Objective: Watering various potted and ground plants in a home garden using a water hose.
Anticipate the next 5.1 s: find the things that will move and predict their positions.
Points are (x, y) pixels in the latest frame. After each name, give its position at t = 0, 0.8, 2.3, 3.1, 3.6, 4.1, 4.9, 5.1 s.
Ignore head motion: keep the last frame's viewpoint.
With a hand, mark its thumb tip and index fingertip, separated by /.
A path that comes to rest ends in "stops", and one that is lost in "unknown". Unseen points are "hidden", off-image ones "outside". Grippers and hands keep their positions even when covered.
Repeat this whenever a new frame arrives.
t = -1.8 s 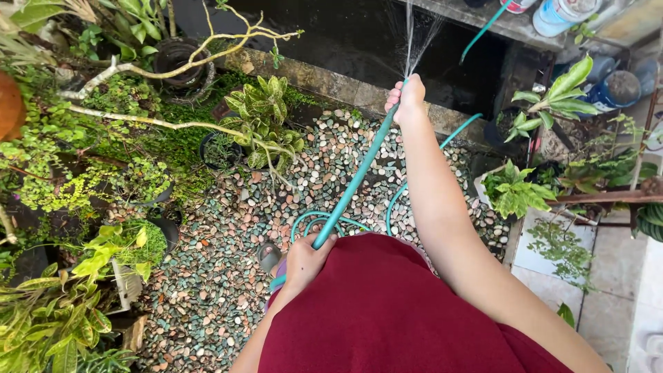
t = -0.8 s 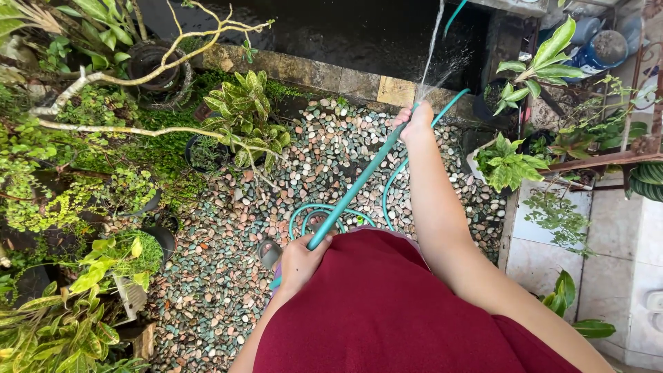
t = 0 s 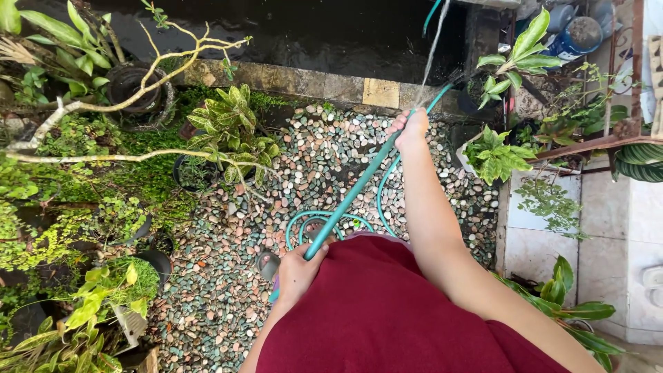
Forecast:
teal garden hose: (355, 191) (357, 215) (331, 252) (316, 252) (328, 261) (301, 321) outside outside
left hand: (326, 246)/(320, 252) (321, 267)/(315, 266) (320, 309)/(312, 304) (314, 328)/(311, 320) (321, 339)/(310, 342) outside outside outside
right hand: (419, 107)/(410, 115) (332, 132)/(336, 146) (255, 247)/(267, 247) (252, 235)/(262, 239) (278, 243)/(291, 245) (214, 297)/(226, 304) (203, 357)/(220, 359) (224, 361)/(243, 361)

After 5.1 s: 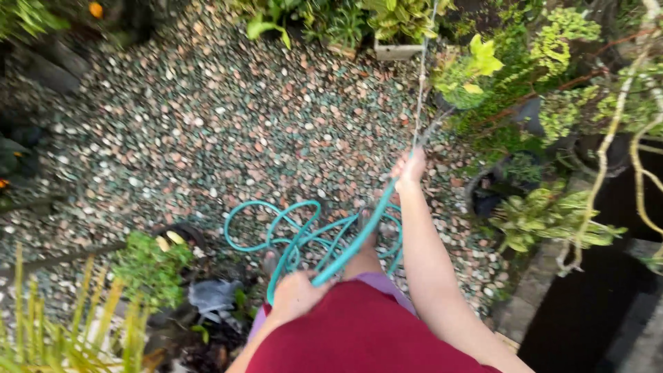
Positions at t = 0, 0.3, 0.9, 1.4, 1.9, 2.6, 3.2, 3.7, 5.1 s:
teal garden hose: (363, 236) (364, 236) (433, 203) (423, 234) (406, 263) (366, 284) (359, 265) (360, 273) (363, 281)
left hand: (331, 281)/(318, 280) (334, 276)/(324, 275) (412, 247)/(399, 246) (401, 276)/(388, 275) (386, 314)/(372, 313) (330, 344)/(320, 335) (328, 345)/(320, 343) (333, 347)/(325, 344) (333, 353)/(329, 346)
right hand: (418, 145)/(411, 160) (409, 157)/(397, 166) (460, 125)/(454, 135) (447, 157)/(447, 165) (424, 183)/(423, 193) (428, 191)/(418, 203) (386, 159)/(380, 175) (380, 155)/(371, 173) (388, 165)/(380, 183)

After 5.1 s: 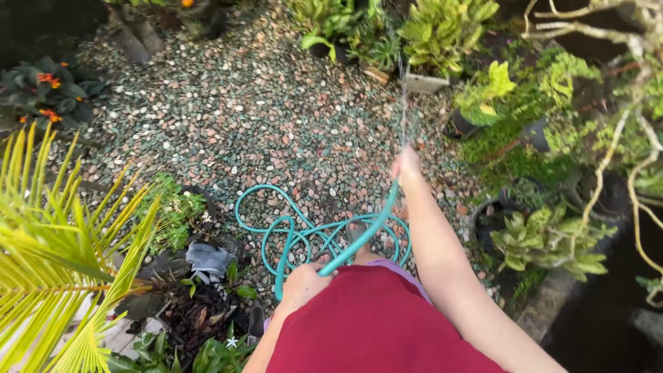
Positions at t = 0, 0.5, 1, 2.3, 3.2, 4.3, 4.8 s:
teal garden hose: (371, 230) (376, 237) (366, 234) (374, 211) (378, 181) (385, 180) (390, 179)
left hand: (334, 273)/(330, 272) (335, 276)/(330, 277) (328, 276)/(324, 273) (342, 260)/(335, 264) (361, 233)/(354, 239) (372, 228)/(365, 236) (378, 226)/(369, 233)
right hand: (409, 141)/(399, 156) (407, 163)/(402, 172) (394, 150)/(387, 161) (379, 127)/(376, 138) (379, 89)/(375, 103) (389, 78)/(384, 92) (367, 88)/(367, 101)

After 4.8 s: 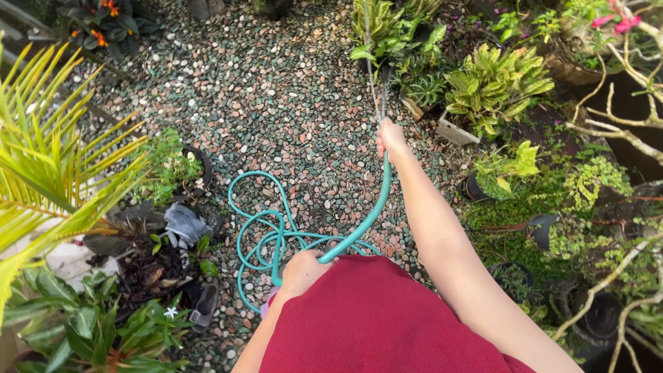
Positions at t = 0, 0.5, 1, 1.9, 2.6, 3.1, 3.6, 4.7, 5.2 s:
teal garden hose: (371, 218) (362, 204) (344, 150) (281, 33) outside outside outside outside outside
left hand: (336, 262)/(328, 263) (338, 262)/(333, 262) (326, 202)/(315, 211) (272, 77)/(268, 94) outside/(237, 7) outside outside outside outside
right hand: (385, 120)/(380, 133) (354, 107)/(352, 123) (330, 52)/(327, 68) outside outside outside outside outside outside

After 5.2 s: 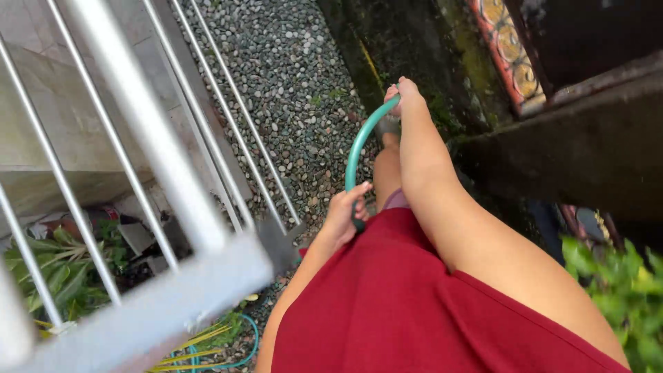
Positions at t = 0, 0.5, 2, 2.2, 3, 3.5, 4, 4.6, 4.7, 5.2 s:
teal garden hose: (358, 142) (340, 37) outside outside outside outside outside outside outside outside
left hand: (363, 185)/(370, 190) (341, 135)/(339, 148) outside outside outside outside outside outside outside outside
right hand: (403, 76)/(396, 86) outside outside outside outside outside outside outside outside outside

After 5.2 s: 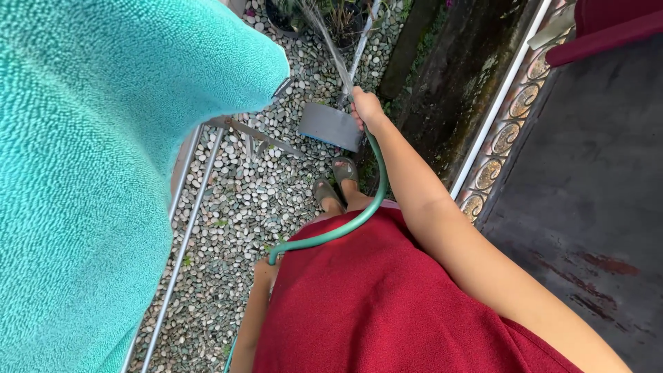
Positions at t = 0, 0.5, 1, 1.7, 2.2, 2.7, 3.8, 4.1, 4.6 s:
teal garden hose: (353, 224) (353, 221) (347, 220) (349, 219) (352, 222) (355, 219) (364, 211) (370, 222) (358, 233)
right hand: (355, 87)/(354, 106) (354, 96)/(355, 114) (347, 79)/(348, 100) (351, 74)/(349, 94) (363, 84)/(360, 104) (385, 86)/(375, 105) (399, 64)/(392, 84) (410, 89)/(405, 108) (396, 130)/(393, 148)

